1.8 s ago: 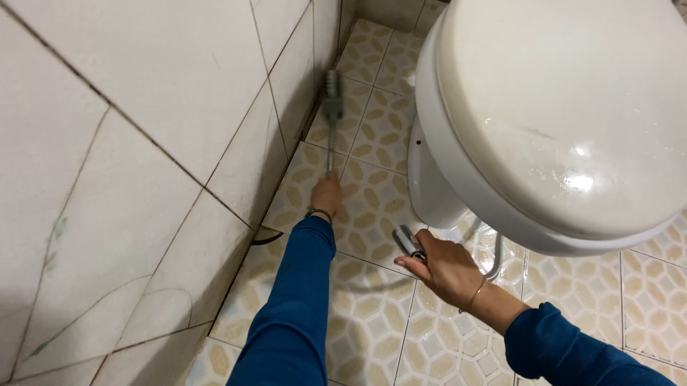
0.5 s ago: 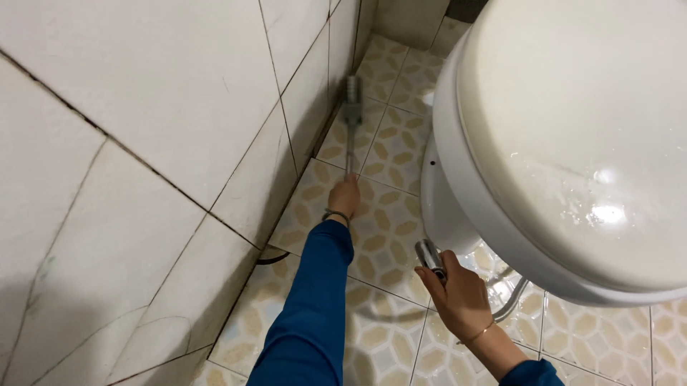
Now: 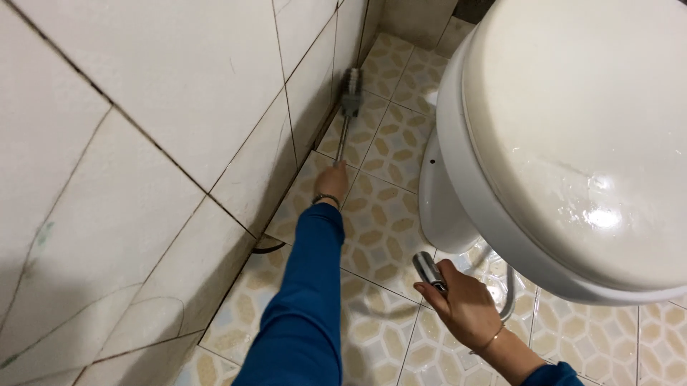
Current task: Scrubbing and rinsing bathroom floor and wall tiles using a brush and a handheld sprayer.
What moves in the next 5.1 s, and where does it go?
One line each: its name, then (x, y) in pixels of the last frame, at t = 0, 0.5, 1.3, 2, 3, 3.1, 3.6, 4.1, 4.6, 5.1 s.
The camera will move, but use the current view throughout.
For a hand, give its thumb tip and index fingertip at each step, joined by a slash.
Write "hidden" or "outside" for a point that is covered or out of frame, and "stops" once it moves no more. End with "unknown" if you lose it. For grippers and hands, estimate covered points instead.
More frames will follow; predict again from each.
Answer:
gray long-handled scrub brush: (345, 131) (418, 209) (373, 242) (368, 251) (420, 331) (409, 290) (408, 261) (378, 242) (368, 268) (402, 264)
chrome handheld sprayer with hose: (429, 272) (469, 287) (486, 312) (503, 299) (491, 301) (489, 304) (478, 315) (487, 315) (482, 319) (475, 324)
left hand: (347, 164)/(349, 181) (425, 249)/(422, 265) (388, 297)/(390, 319) (375, 301)/(372, 323) outside (410, 352)/(401, 366) (392, 303)/(382, 312) (382, 275)/(387, 303) (375, 312)/(372, 324) (378, 304)/(370, 311)
right hand: (418, 285)/(439, 283) (458, 297)/(473, 294) (481, 321)/(486, 318) (504, 308)/(503, 310) (489, 308)/(492, 313) (485, 313)/(489, 316) (475, 324)/(479, 321) (483, 324)/(489, 323) (478, 329)/(485, 326) (471, 336)/(477, 331)

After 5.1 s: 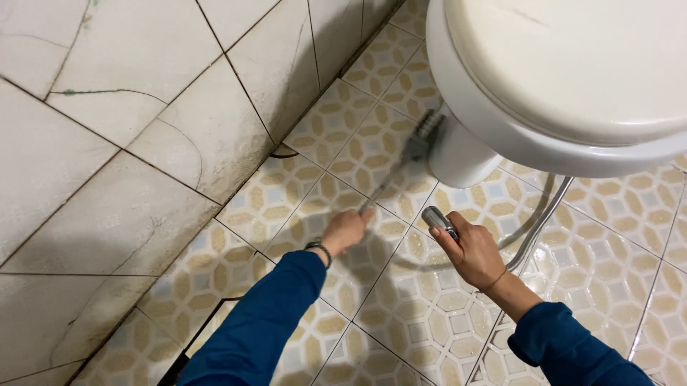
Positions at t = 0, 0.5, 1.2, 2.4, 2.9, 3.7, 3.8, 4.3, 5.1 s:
gray long-handled scrub brush: (391, 177) (245, 196) (338, 107) (343, 124) (331, 121) (359, 184) (308, 180) (299, 182) (367, 226)
chrome handheld sprayer with hose: (440, 223) (454, 226) (439, 227) (433, 237) (441, 241) (438, 243) (434, 247) (397, 266) (421, 251)
left hand: (361, 205)/(356, 217) (228, 249)/(214, 273) (338, 147)/(337, 154) (338, 161)/(339, 169) (325, 145)/(328, 158) (326, 222)/(326, 231) (292, 217)/(291, 234) (298, 224)/(301, 250) (326, 264)/(323, 279)
right hand: (432, 230)/(443, 234) (446, 231)/(456, 238) (433, 233)/(446, 240) (425, 246)/(439, 247) (434, 249)/(447, 250) (432, 253)/(446, 253) (431, 257)/(447, 256) (389, 283)/(409, 272) (413, 263)/(433, 260)

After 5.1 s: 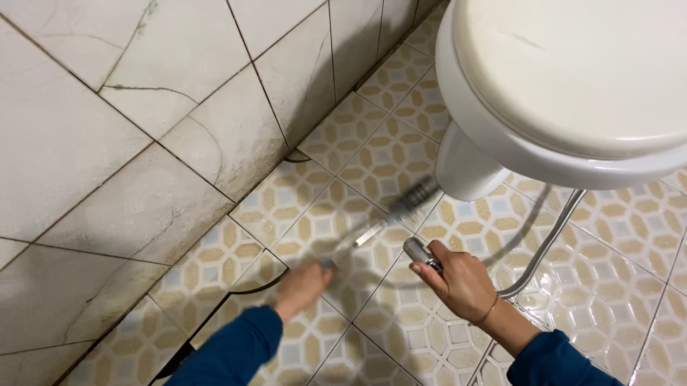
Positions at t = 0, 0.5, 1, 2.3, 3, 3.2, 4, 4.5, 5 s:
gray long-handled scrub brush: (372, 231) (345, 210) (353, 233) (325, 139) (369, 149) (344, 137) (369, 214) (375, 168) (385, 157)
chrome handheld sprayer with hose: (422, 255) (418, 249) (420, 253) (423, 253) (421, 254) (425, 258) (440, 258) (431, 258) (433, 261)
left hand: (330, 264)/(326, 280) (313, 236)/(296, 251) (311, 273)/(304, 287) (314, 180)/(311, 192) (353, 173)/(346, 192) (326, 163)/(326, 175) (338, 247)/(327, 262) (348, 200)/(341, 219) (357, 184)/(353, 200)
right hand: (413, 266)/(434, 265) (412, 259)/(429, 259) (413, 264)/(434, 263) (419, 261)/(434, 266) (416, 262)/(430, 266) (420, 265)/(434, 267) (436, 266)/(447, 265) (428, 266)/(441, 267) (427, 269)/(444, 272)

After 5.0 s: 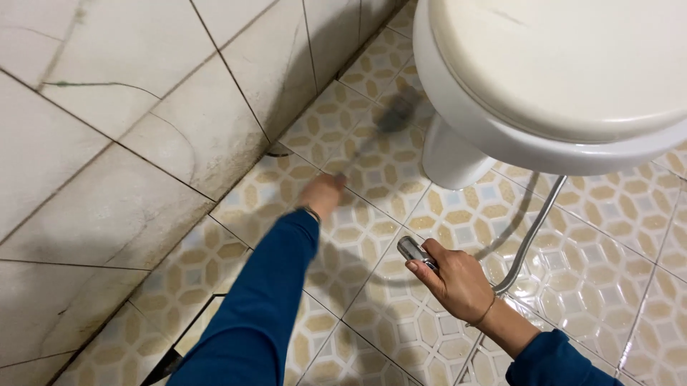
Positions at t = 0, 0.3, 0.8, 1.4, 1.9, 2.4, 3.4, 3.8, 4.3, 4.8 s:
gray long-handled scrub brush: (367, 147) (361, 146) (358, 150) (267, 185) (324, 111) (282, 170) (359, 219) (337, 183) (319, 121) (326, 193)
left hand: (338, 177)/(336, 193) (341, 187)/(345, 186) (341, 182)/(340, 198) (240, 243)/(242, 214) (312, 152)/(309, 128) (260, 227)/(272, 192) (312, 268)/(332, 235) (304, 228)/(312, 203) (312, 156)/(308, 136) (301, 242)/(302, 223)

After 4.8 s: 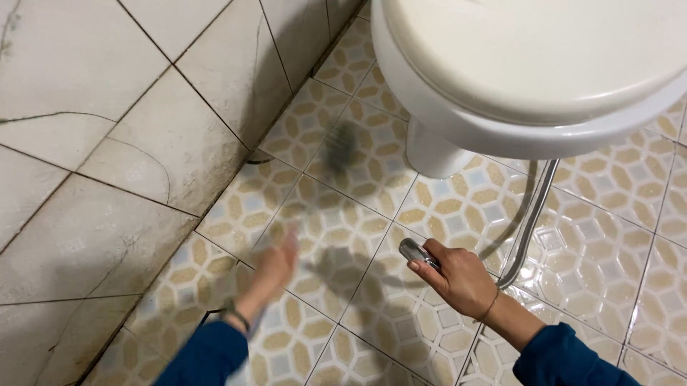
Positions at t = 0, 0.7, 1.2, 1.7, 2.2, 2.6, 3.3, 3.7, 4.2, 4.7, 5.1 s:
gray long-handled scrub brush: (313, 195) (307, 219) (439, 299) (394, 235) (436, 224) (366, 187) (411, 233) (204, 177) (152, 162) (198, 165) (87, 197)
chrome handheld sprayer with hose: (419, 255) (433, 270) (445, 267) (524, 258) (541, 239) (498, 262) (475, 258) (407, 276) (349, 277) (342, 270) (345, 267)
left hand: (293, 248)/(293, 228) (275, 273)/(273, 262) (379, 328)/(397, 305) (342, 282)/(356, 253) (375, 271)/(392, 247) (344, 242)/(339, 217) (411, 292)/(401, 270) (186, 257)/(196, 218) (170, 245)/(164, 206) (221, 181)/(222, 223) (144, 286)/(125, 250)
right hand: (411, 262)/(426, 262) (429, 277)/(447, 280) (443, 268)/(459, 285) (525, 257)/(524, 280) (549, 247)/(533, 266) (507, 267)/(509, 288) (483, 265)/(481, 272) (409, 290)/(405, 278) (350, 297)/(354, 274) (343, 288)/(348, 270) (347, 285)/(347, 264)

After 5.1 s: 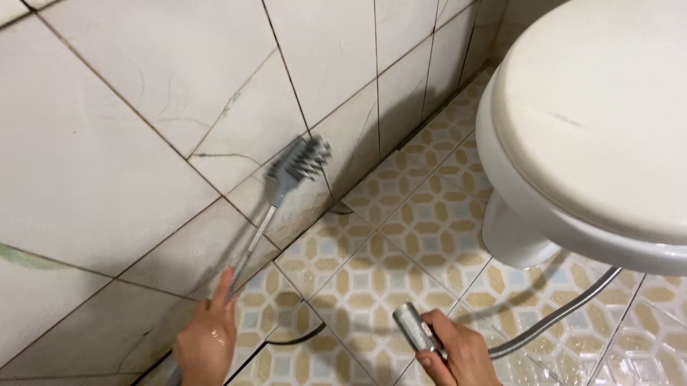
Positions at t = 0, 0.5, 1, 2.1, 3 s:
gray long-handled scrub brush: (264, 222) (144, 279) (53, 335) outside outside
chrome handheld sprayer with hose: (419, 331) (416, 329) hidden (387, 361) (422, 368)
triangular white tile shard: (223, 172) (223, 172) (223, 172) (223, 172) (277, 235)
left hand: (237, 299)/(234, 265) (181, 347)/(165, 323) (177, 360)/(147, 345) (303, 382)/(298, 378) (279, 248)/(262, 241)

